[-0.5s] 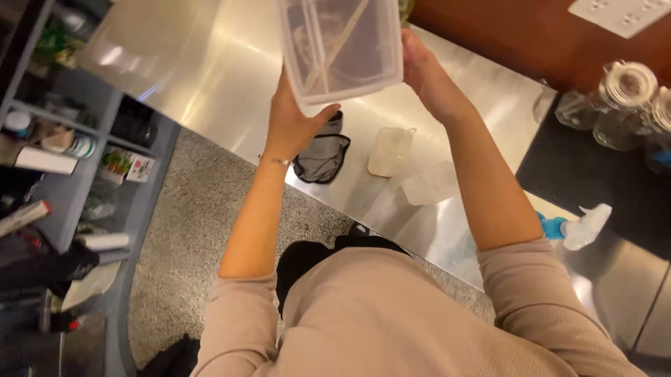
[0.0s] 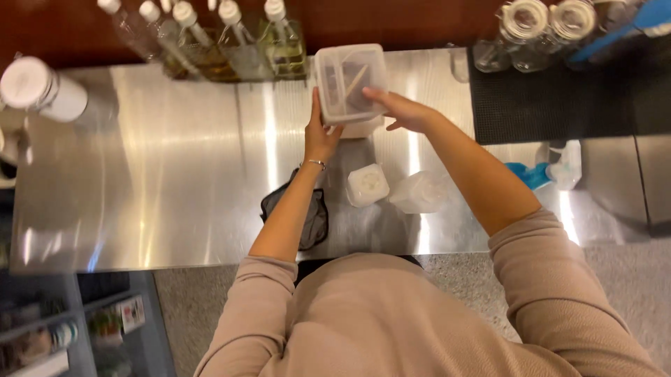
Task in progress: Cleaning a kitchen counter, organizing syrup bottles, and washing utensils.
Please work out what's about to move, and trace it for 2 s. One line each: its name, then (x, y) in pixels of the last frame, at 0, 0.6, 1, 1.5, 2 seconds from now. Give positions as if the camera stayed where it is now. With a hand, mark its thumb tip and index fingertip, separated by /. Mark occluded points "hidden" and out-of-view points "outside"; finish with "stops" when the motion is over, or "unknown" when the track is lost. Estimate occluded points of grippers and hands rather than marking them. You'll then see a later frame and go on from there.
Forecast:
clear lidded plastic container with utensil inside: (351, 83) (442, 88) (445, 106) (428, 95) (457, 66)
translucent plastic container with pinkish contents: (360, 125) (358, 110) (364, 103) (365, 95) (392, 80)
left hand: (345, 127)/(313, 87) (352, 144)/(358, 111) (350, 128)/(363, 97) (355, 125)/(365, 90) (379, 107)/(393, 75)
right hand: (370, 86)/(367, 91) (456, 90)/(450, 99) (457, 117)/(478, 97) (433, 132)/(436, 75) (466, 95)/(484, 52)

